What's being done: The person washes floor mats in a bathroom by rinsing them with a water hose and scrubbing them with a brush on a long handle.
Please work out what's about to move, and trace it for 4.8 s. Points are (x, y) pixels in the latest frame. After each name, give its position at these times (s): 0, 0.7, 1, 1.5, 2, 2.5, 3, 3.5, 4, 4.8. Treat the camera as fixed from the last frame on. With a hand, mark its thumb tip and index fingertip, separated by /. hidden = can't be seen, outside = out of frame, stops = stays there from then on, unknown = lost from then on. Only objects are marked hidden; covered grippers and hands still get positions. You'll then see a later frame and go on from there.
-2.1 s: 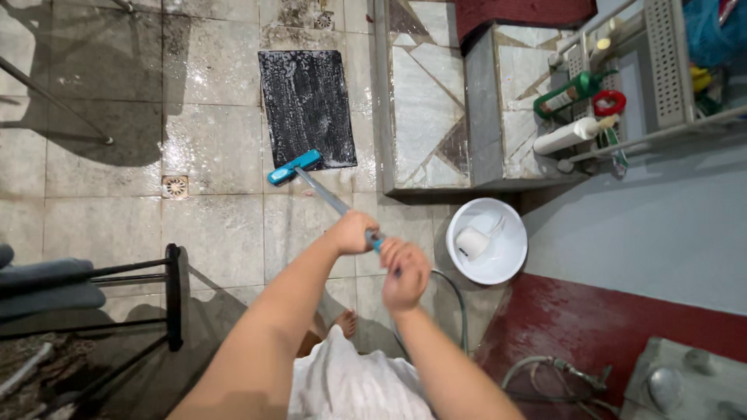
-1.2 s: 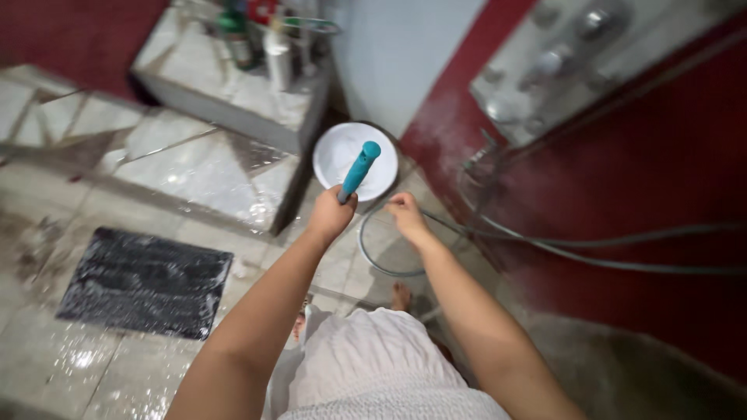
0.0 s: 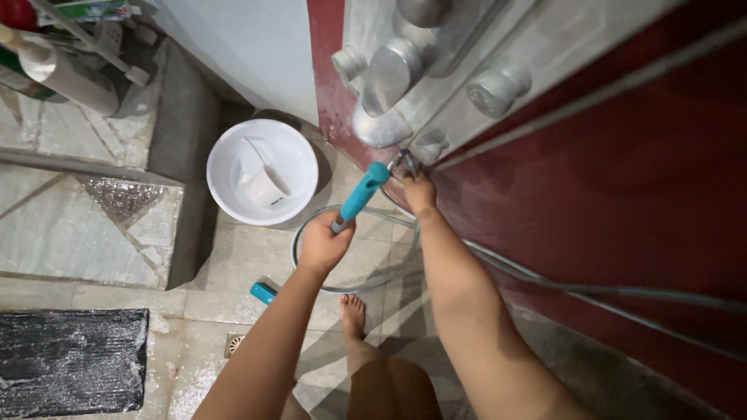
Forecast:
long-handled teal scrub brush: (334, 229) (289, 268) (232, 319) outside outside outside outside outside outside outside
gray water hose: (362, 286) (372, 302) (314, 356) outside outside outside outside outside outside (193, 414)
metal tap with lever: (406, 161) (389, 160) (395, 165) stops
left hand: (350, 226)/(350, 227) (310, 260)/(308, 262) (249, 306)/(235, 307) outside outside outside outside outside outside outside
right hand: (404, 169)/(412, 167) (394, 163)/(400, 164) (292, 267)/(270, 245) outside outside outside outside outside outside outside

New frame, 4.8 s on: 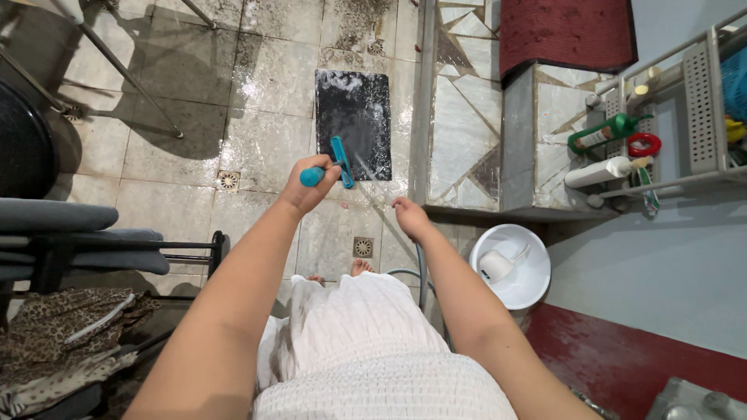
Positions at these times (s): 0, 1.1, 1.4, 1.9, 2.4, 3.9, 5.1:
long-handled teal scrub brush: (326, 170) (291, 166) (300, 176) (308, 180) (315, 176) (330, 176) (325, 177)
gray water hose: (423, 280) (412, 271) (408, 263) (406, 263) (420, 271) (425, 287) (424, 285)
left hand: (339, 171)/(330, 178) (303, 154)/(292, 165) (314, 165)/(305, 174) (325, 170)/(315, 178) (331, 164)/(320, 173) (348, 168)/(339, 174) (342, 168)/(332, 175)
right hand: (398, 206)/(391, 206) (384, 196)/(382, 194) (380, 172)/(377, 170) (384, 168)/(381, 165) (413, 170)/(411, 166) (415, 201)/(412, 200) (401, 195)/(396, 197)

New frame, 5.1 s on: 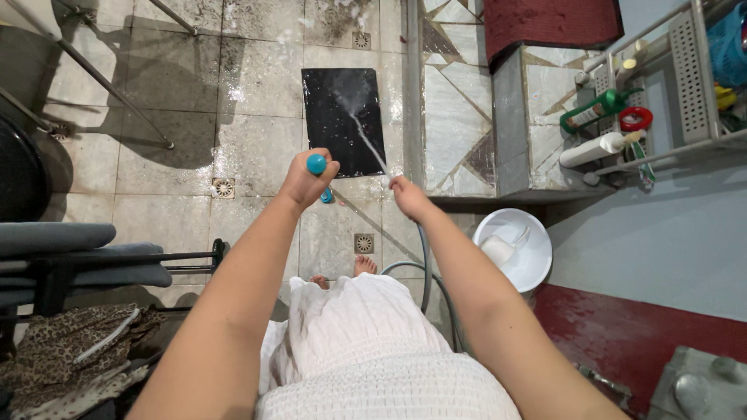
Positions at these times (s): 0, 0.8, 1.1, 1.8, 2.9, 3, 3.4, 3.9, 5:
long-handled teal scrub brush: (320, 176) (314, 180) (290, 183) (252, 227) (161, 161) (152, 151) (90, 128) (169, 82) (74, 31)
gray water hose: (427, 275) (410, 296) (415, 288) (399, 296) (361, 264) (356, 255) (339, 221) (323, 171) (286, 154)
left hand: (337, 166)/(327, 173) (334, 177)/(325, 183) (309, 171)/(301, 181) (265, 205)/(264, 213) (155, 131)/(157, 149) (147, 117)/(151, 131) (106, 103)/(101, 120) (222, 58)/(213, 62) outside/(80, 8)
right hand: (397, 187)/(393, 190) (374, 220)/(373, 216) (386, 224)/(386, 215) (350, 250)/(346, 244) (295, 203)/(291, 200) (286, 192)/(283, 190) (272, 166)/(269, 163) (254, 138)/(252, 137) (220, 111)/(219, 113)

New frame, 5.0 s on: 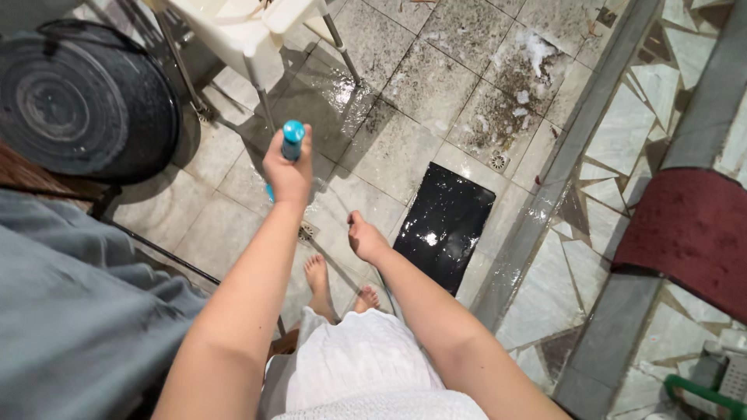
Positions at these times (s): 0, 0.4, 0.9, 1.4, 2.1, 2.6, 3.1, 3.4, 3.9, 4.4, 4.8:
long-handled teal scrub brush: (287, 161) (301, 121) (335, 115) (329, 118) (322, 118) (326, 119) (381, 82) (447, 93) (436, 65) (428, 76) (501, 47)
gray water hose: (389, 299) (385, 274) (399, 266) (394, 264) (387, 266) (388, 268) (420, 245) (458, 238) (450, 216) (455, 209) (470, 212)
left hand: (307, 127)/(303, 140) (330, 90)/(319, 109) (377, 92)/(360, 101) (369, 91)/(353, 102) (363, 92)/(348, 106) (360, 98)/(353, 109) (412, 67)/(401, 75) (503, 85)/(491, 86) (483, 57)/(470, 62) (477, 83)/(471, 77) (552, 61)/(546, 53)
right hand: (353, 225)/(350, 221) (364, 196)/(362, 193) (385, 181)/(385, 177) (376, 180)/(377, 173) (370, 178)/(372, 174) (368, 178)/(369, 172) (409, 171)/(408, 167) (455, 173)/(458, 165) (434, 145)/(433, 142) (441, 139)/(440, 137) (475, 146)/(475, 142)

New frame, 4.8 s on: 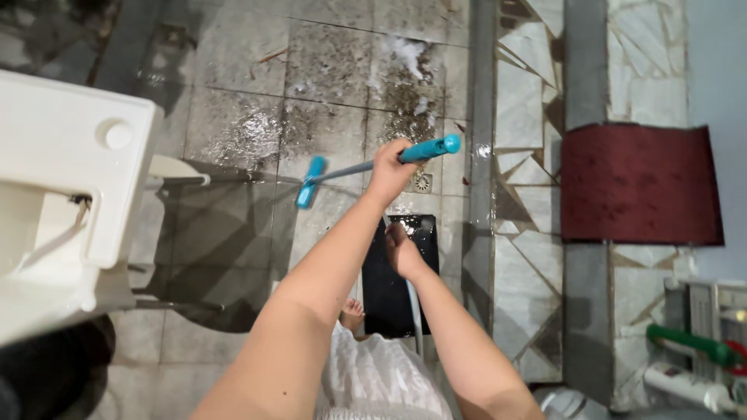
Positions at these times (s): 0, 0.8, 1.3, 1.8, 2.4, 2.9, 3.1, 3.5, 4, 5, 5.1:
long-handled teal scrub brush: (364, 167) (261, 84) (278, 112) (402, 97) (415, 115) (443, 219) (459, 239) (468, 238) (460, 215) (467, 199) (468, 192)
gray water hose: (416, 315) (390, 272) (404, 251) (441, 247) (443, 258) (431, 328) (441, 336) (451, 327) (434, 308) (463, 320) (465, 320)
left hand: (421, 162)/(412, 158) (291, 83)/(288, 72) (324, 114)/(317, 123) (463, 102)/(455, 99) (465, 129)/(452, 132) (487, 268)/(479, 265) (497, 290)/(488, 285) (489, 278)/(485, 273) (480, 247)/(473, 243) (493, 218)/(483, 214) (493, 204)/(483, 205)
right hand: (390, 239)/(389, 233) (348, 189)/(347, 183) (362, 195)/(366, 193) (413, 181)/(417, 179) (434, 178)/(437, 175) (468, 251)/(448, 231) (466, 262)/(455, 256) (464, 250)/(449, 241) (428, 218)/(429, 204) (464, 234)/(465, 229) (469, 231)/(469, 224)

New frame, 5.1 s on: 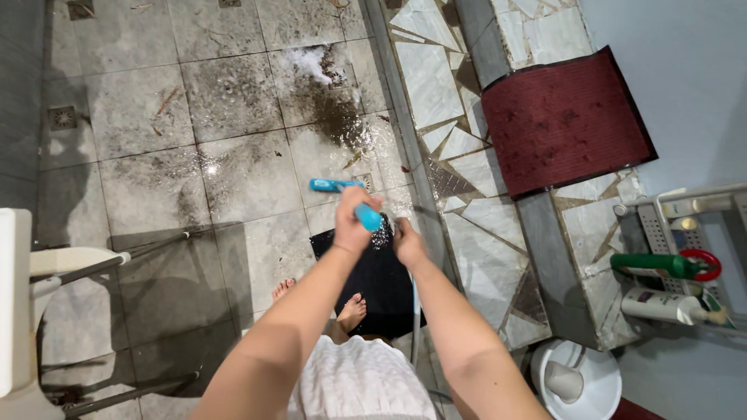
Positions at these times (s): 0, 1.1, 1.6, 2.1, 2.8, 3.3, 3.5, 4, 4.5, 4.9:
long-handled teal scrub brush: (353, 201) (330, 234) (335, 188) (331, 173) (334, 171) (327, 131) (324, 127) (312, 138) (308, 151) (333, 122)
gray water hose: (417, 317) (401, 306) (397, 309) (396, 301) (393, 290) (387, 262) (384, 255) (386, 263) stops
left hand: (381, 204)/(370, 208) (347, 258)/(335, 260) (351, 203)/(347, 194) (326, 185)/(336, 180) (345, 195)/(347, 197) (329, 158)/(331, 158) (328, 149)/(330, 151) (329, 161)/(331, 164) (324, 175)/(326, 175) (345, 147)/(347, 149)
right hand: (396, 227)/(396, 220) (375, 214)/(374, 206) (372, 214)/(371, 207) (377, 207)/(377, 198) (368, 195)/(367, 186) (367, 164)/(368, 156) (368, 157)/(369, 150) (357, 162)/(357, 155) (366, 169)/(365, 163) (376, 164)/(376, 159)

